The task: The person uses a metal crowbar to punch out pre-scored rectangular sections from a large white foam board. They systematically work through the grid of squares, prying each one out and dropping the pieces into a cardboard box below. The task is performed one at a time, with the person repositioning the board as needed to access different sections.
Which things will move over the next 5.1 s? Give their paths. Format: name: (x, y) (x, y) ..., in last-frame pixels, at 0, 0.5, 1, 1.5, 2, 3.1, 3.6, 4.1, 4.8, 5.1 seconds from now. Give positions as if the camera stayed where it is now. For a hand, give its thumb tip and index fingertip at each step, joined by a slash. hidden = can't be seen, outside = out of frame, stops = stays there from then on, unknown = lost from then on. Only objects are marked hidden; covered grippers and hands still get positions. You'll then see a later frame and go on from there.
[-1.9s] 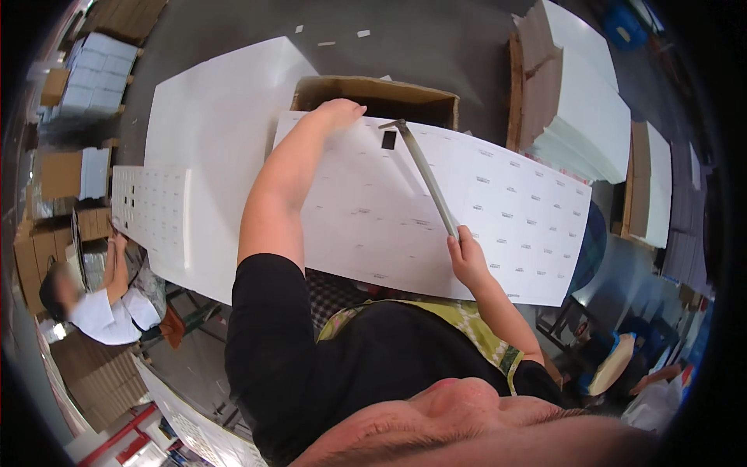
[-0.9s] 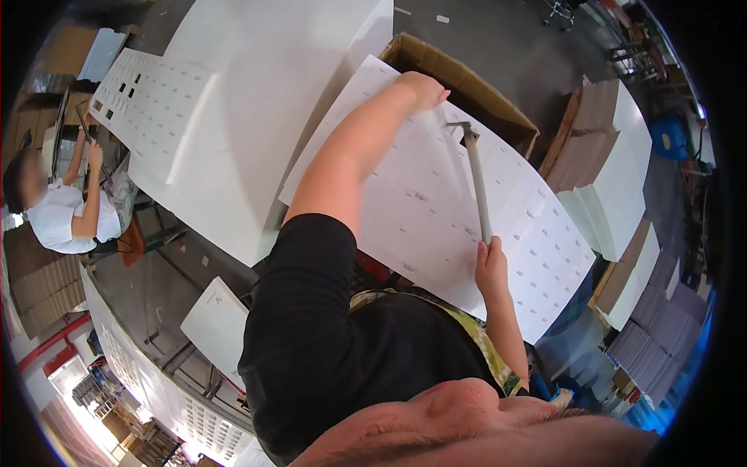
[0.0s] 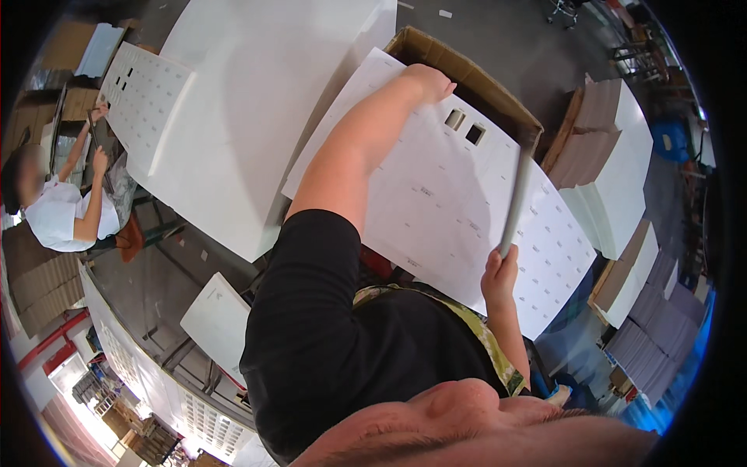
metal pick hammer (crowbar tool): (517, 201) (516, 192) (498, 180) (535, 217) (526, 203) (495, 199) (499, 200) (492, 202) (518, 212) (516, 208)
left hand: (452, 86)/(436, 93) (452, 87)/(436, 93) (451, 86)/(435, 92) (455, 96)/(452, 94) (447, 115)/(452, 111) (451, 116)/(460, 106) (453, 110)/(455, 105) (444, 119)/(459, 111) (469, 133)/(467, 114) (463, 138)/(459, 133)

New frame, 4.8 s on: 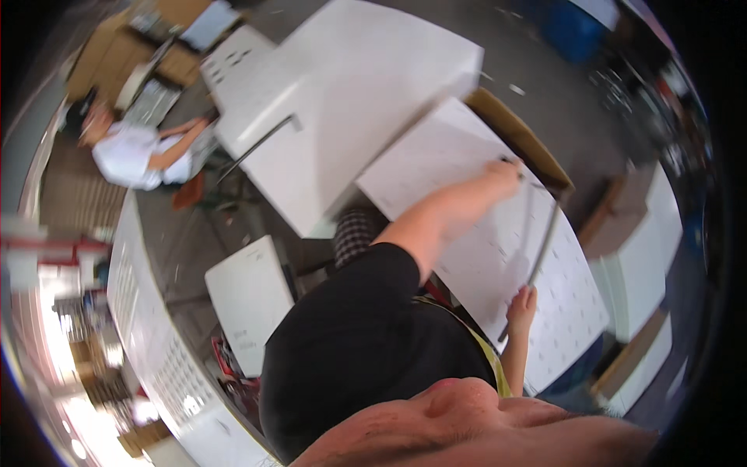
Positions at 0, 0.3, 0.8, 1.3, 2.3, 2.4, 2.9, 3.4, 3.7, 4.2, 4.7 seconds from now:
metal pick hammer (crowbar tool): (542, 255) (540, 249) (541, 262) (510, 256) (546, 283) (507, 253) (509, 256) (534, 271) (530, 261) (533, 256) (498, 279)
left hand: (512, 181)/(513, 166) (506, 184)/(505, 182) (505, 181)/(501, 179) (494, 176)/(509, 173) (493, 171)/(498, 171) (493, 172)/(499, 172) (493, 171)/(499, 172) (495, 181)/(505, 176) (497, 228)/(502, 210) (456, 227)/(463, 203) (409, 219)/(410, 200)
right hand: (525, 286)/(519, 292) (525, 282)/(519, 288) (522, 296)/(518, 299) (497, 301)/(499, 306) (501, 307)/(505, 309) (497, 305)/(502, 306) (495, 304)/(498, 307) (504, 313)/(499, 318) (508, 308)/(504, 312) (511, 307)/(510, 304) (486, 329)/(489, 325)

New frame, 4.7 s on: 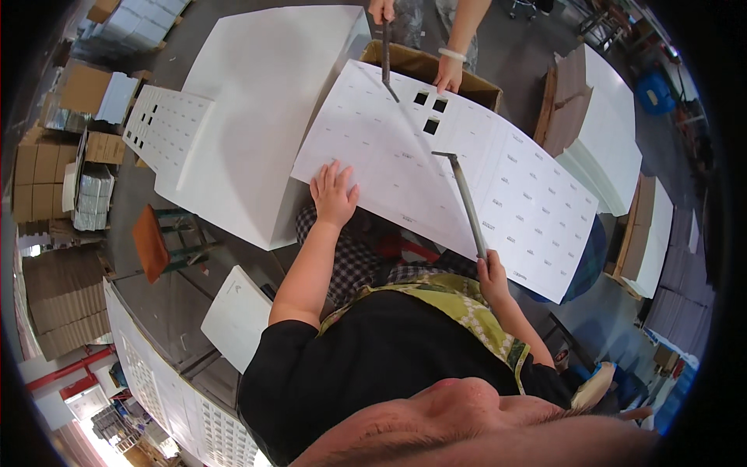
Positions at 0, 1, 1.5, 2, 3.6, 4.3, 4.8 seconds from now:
metal pick hammer (crowbar tool): (469, 207) (464, 214) (465, 212) (473, 201) (512, 206) (545, 219) (544, 218)
right hand: (480, 260)/(481, 255) (474, 266)/(476, 260) (474, 264)/(476, 259) (480, 258)/(481, 253) (498, 260)/(494, 259) (514, 265)/(509, 261) (513, 264)/(509, 260)

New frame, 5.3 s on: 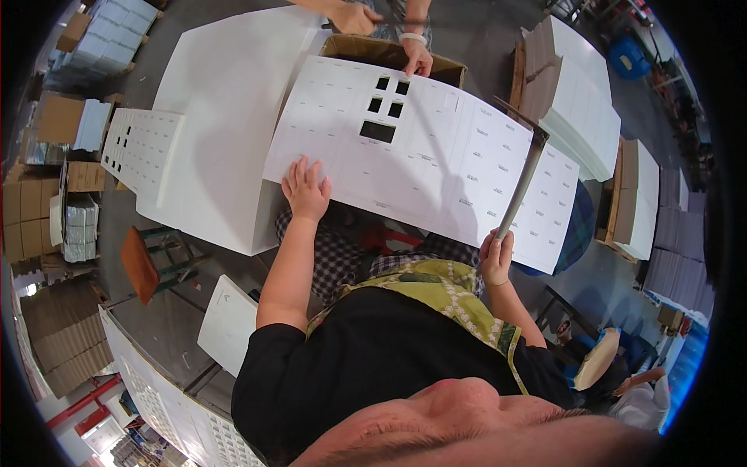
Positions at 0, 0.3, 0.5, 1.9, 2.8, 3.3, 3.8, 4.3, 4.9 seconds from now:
metal pick hammer (crowbar tool): (523, 187) (528, 174) (536, 134) (495, 83) (499, 149) (478, 168) (466, 154) (499, 174) (460, 190)
left hand: (325, 180)/(318, 163) (325, 180)/(316, 162) (321, 180)/(307, 162) (300, 185)/(308, 178) (356, 146)/(358, 128) (372, 125)/(374, 116) stops
right hand: (497, 237)/(492, 233) (506, 221)/(503, 221) (524, 169)/(526, 177) (504, 110)/(504, 108) (497, 192)/(494, 196) (486, 222)/(487, 223) (484, 211)/(487, 209) (484, 212)/(487, 208) (477, 242)/(482, 240)

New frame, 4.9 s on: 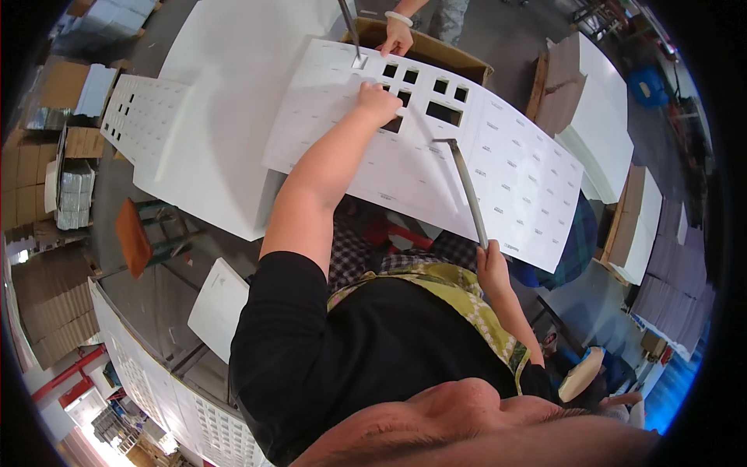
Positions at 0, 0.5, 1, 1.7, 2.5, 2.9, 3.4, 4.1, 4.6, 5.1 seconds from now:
metal pick hammer (crowbar tool): (470, 194) (513, 200) (474, 187) (484, 191) (472, 167) (410, 126) (400, 115) (425, 120) (405, 105) (419, 104)
left hand: (393, 117)/(392, 112) (393, 116)/(390, 111) (393, 117)/(391, 112) (393, 116)/(399, 99) (353, 145)/(354, 125) (338, 145)/(332, 126) (299, 86)/(291, 100) (300, 85)/(295, 101) stops
right hand: (481, 249)/(486, 247) (481, 245)/(487, 244) (481, 243)/(488, 242) (489, 248)/(496, 247) (477, 228)/(482, 227) (434, 182)/(441, 182) (424, 165)/(433, 165) (430, 166)/(435, 164) (429, 166)/(437, 167) (433, 162)/(440, 159)

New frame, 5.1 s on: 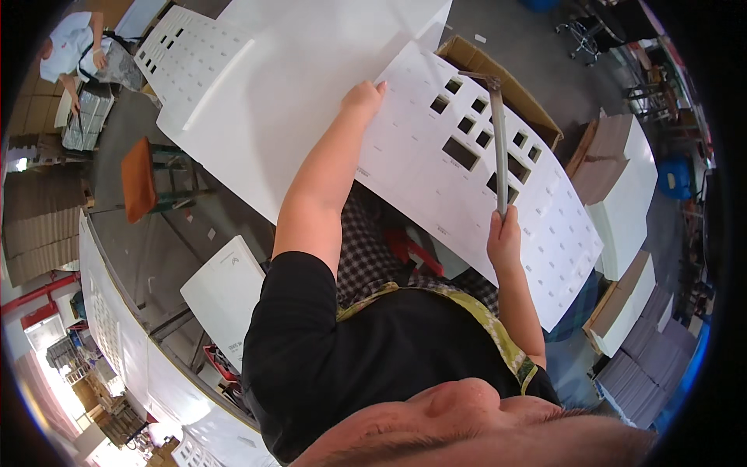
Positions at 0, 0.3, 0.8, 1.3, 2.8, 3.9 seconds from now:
metal pick hammer (crowbar tool): (501, 152) (481, 152) (495, 141) (560, 129) (576, 153) (535, 143)
large white pre-scored board: (479, 179) (477, 177) (476, 178) (470, 174) (475, 198) (480, 197)
left hand: (384, 83)/(370, 97) (384, 83)/(369, 96) (383, 84)/(369, 96) (380, 84)/(364, 95) (394, 100)/(376, 112) (412, 65)/(405, 78)
right hand: (496, 211)/(501, 210) (492, 209)/(498, 210) (506, 195)/(513, 198) (560, 160)/(561, 157) (567, 183)/(570, 184) (538, 195)/(539, 195)

